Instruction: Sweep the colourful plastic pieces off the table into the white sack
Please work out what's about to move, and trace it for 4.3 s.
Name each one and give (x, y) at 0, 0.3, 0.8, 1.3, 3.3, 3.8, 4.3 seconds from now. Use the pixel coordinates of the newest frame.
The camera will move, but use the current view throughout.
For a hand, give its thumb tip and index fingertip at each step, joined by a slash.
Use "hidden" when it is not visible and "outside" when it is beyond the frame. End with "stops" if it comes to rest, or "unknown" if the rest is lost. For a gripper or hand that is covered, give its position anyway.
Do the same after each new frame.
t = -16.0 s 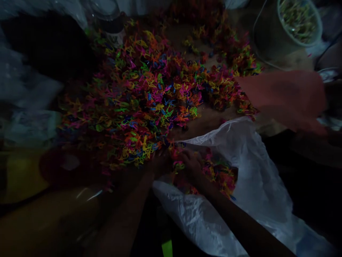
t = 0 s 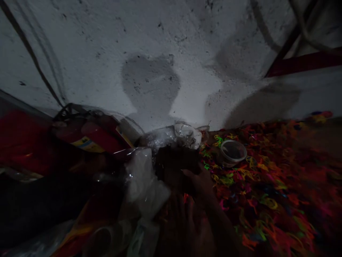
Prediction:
colourful plastic pieces: (273, 186) (273, 186) (273, 186) (273, 186) (256, 192) (255, 178) (255, 178)
brown leather bag with buckles: (176, 166) (158, 137) (154, 144) (151, 147) stops
right hand: (185, 166)/(187, 158) (171, 143)/(173, 130) unknown

